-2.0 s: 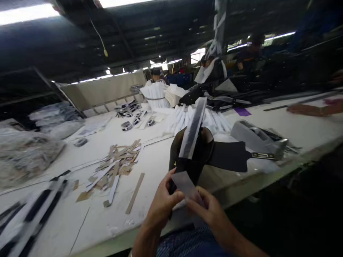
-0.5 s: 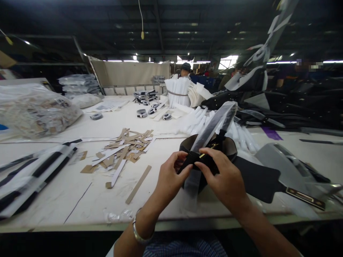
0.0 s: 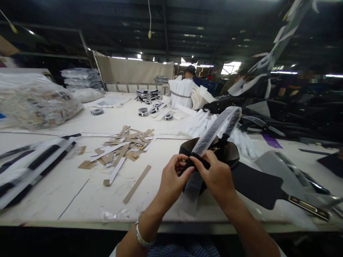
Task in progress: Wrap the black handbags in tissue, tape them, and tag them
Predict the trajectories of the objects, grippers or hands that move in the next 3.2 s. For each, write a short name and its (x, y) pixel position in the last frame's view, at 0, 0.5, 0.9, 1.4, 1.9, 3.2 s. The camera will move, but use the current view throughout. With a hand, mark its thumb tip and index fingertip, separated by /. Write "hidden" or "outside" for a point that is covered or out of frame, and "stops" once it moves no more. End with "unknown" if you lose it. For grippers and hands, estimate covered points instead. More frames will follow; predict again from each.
left hand: (193, 168)/(188, 159) (193, 169)/(188, 162) (190, 170)/(189, 167) (190, 165)/(190, 164) (189, 166)/(188, 165) (191, 166)/(188, 166)
right hand: (193, 157)/(200, 159) (190, 162)/(190, 158) (189, 158)/(188, 154) (193, 158)/(191, 155) (193, 163)/(192, 159) (194, 165)/(192, 159)

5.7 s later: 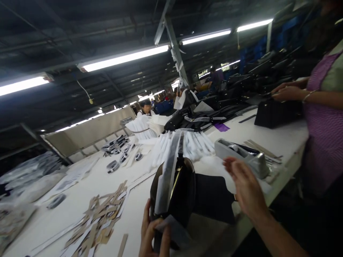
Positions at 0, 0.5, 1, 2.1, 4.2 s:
black handbag: (174, 194) (171, 192) (179, 201) outside (185, 225)
short translucent wrapping sleeve: (176, 230) (164, 236) (154, 242) outside (161, 244)
right hand: (237, 164)/(228, 163) (175, 215)/(174, 182) (185, 198)/(177, 180) (133, 188)/(133, 194) (200, 168)/(201, 166)

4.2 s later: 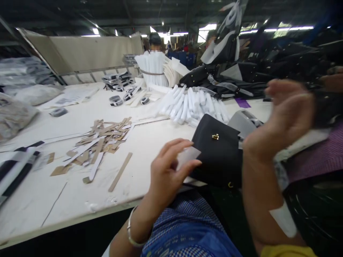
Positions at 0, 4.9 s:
short translucent wrapping sleeve: (186, 158) (155, 172)
left hand: (196, 159)/(191, 144) (160, 169)/(163, 163)
right hand: (228, 121)/(222, 122) (209, 160)/(210, 167)

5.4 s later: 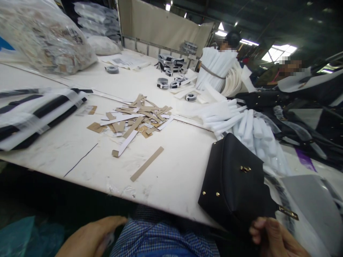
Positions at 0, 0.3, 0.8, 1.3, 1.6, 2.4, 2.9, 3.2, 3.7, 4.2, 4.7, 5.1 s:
black handbag: (236, 183) (236, 183) (234, 184) (240, 186) (228, 175) (214, 168) (221, 168) (220, 166) (221, 165) (225, 165) (222, 162) (226, 161)
short translucent wrapping sleeve: (109, 241) (142, 239) (220, 234) (222, 214) (186, 185) (199, 221) (205, 231) (192, 255) (151, 246) (154, 235) (164, 251) (186, 208)

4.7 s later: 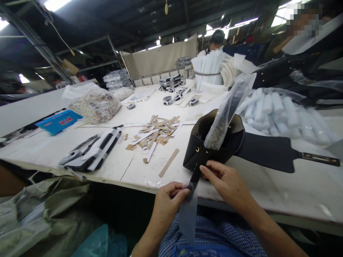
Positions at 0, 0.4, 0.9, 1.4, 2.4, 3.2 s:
black handbag: (213, 141) (217, 140) (225, 137) (226, 141) stops
short translucent wrapping sleeve: (188, 213) (196, 180) (207, 162) (202, 165) (216, 171) (204, 177)
left hand: (190, 190)/(189, 190) (203, 160)/(203, 162) (212, 152)/(212, 153) (200, 154)/(200, 155) (214, 179)/(216, 176) (188, 188)/(187, 176)
right hand: (200, 167)/(202, 175) (208, 162)/(206, 172) (216, 162)/(205, 161) (213, 164)/(207, 166) (226, 170)/(214, 174) (223, 166)/(218, 170)

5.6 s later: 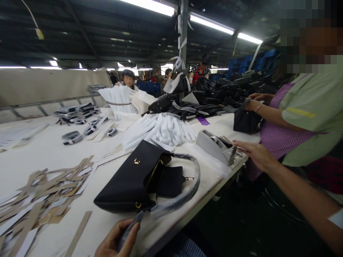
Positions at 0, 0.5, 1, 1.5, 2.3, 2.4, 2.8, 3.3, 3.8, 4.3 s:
short translucent wrapping sleeve: hidden hidden hidden (136, 232) (133, 237) (132, 238) (134, 239) (134, 239) (136, 237) (137, 235)
piece of clear tape: hidden (239, 149) (229, 176) (149, 246) (143, 226) (143, 226) (142, 227) (143, 228) (145, 232) (147, 230)
right hand: (236, 142)/(233, 144) (243, 147)/(242, 148) (234, 174)/(231, 174) (156, 240)/(153, 247) (139, 226)/(143, 237) (139, 226)/(143, 239) (140, 224)/(145, 240) (141, 229)/(144, 242) (145, 238)/(143, 241) (147, 237)/(144, 242)

